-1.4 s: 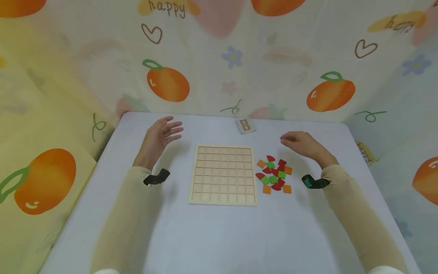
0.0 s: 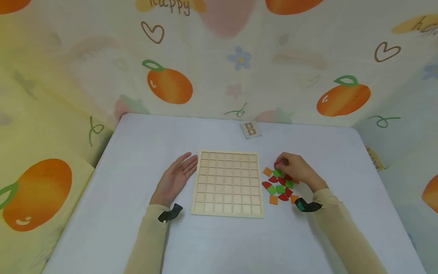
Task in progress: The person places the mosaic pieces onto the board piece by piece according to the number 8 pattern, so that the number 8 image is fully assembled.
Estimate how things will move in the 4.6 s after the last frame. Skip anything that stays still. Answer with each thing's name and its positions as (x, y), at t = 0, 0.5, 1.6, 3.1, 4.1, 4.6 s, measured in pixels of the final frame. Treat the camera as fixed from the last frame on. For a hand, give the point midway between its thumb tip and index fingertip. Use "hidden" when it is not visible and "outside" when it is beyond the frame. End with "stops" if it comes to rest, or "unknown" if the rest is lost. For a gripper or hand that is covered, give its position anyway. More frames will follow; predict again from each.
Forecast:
red quarter-circle mosaic piece: (276, 165) (268, 148) (241, 148) (236, 157) stops
right hand: (271, 164) (264, 146) (237, 145) (232, 155) (236, 145) (251, 142)

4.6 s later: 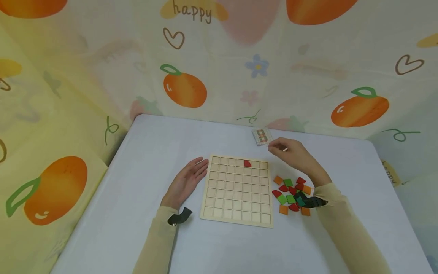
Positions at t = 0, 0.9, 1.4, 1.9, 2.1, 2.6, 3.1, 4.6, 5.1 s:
orange square mosaic piece: (278, 180) (278, 180) (278, 180) (277, 180) (278, 179) (280, 165) (266, 152) (239, 159) (239, 162)
right hand: (264, 148) (276, 168) (271, 175) (272, 180) (272, 179) (274, 165) (261, 153) (234, 159) (234, 162)

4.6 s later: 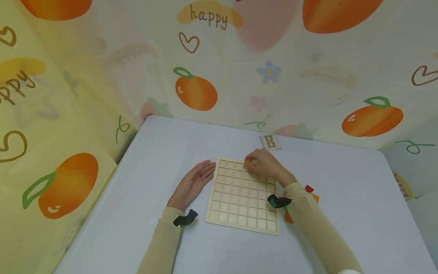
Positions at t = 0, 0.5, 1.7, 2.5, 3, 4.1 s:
right hand: (242, 163) (242, 166) (246, 164) (288, 163) (297, 174) (303, 188)

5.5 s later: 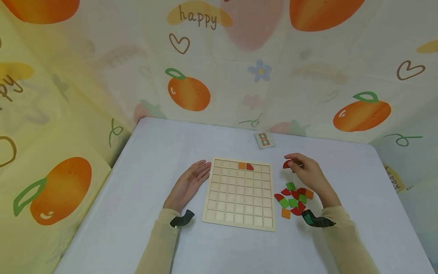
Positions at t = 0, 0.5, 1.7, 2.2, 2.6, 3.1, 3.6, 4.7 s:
red quarter-circle mosaic piece: (287, 164) (272, 160) (239, 153) (234, 161) (234, 164) stops
right hand: (282, 161) (270, 158) (237, 150) (232, 157) (231, 160) (231, 162) (232, 161) (274, 158)

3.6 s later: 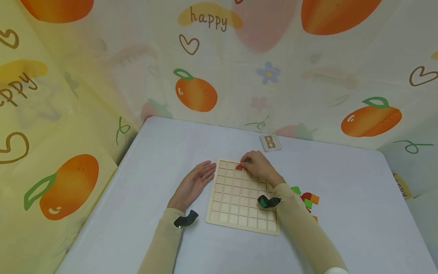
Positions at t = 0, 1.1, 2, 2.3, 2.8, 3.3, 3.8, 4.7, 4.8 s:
green square mosaic piece: (296, 190) (296, 190) (296, 190) (296, 190) (296, 190) (296, 190) (297, 186) (282, 165) (279, 163)
right hand: (237, 163) (280, 161) (291, 182) (291, 187) (291, 190) (291, 190) (292, 184) (279, 163) (277, 163)

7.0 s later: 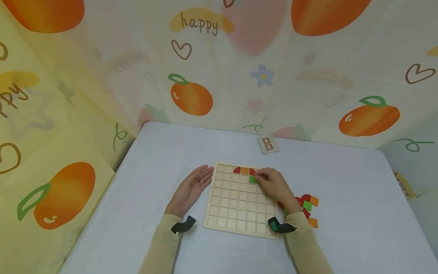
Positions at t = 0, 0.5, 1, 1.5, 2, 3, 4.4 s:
right hand: (250, 176) (249, 178) (250, 177) (258, 173) (277, 178) (284, 203) (282, 204)

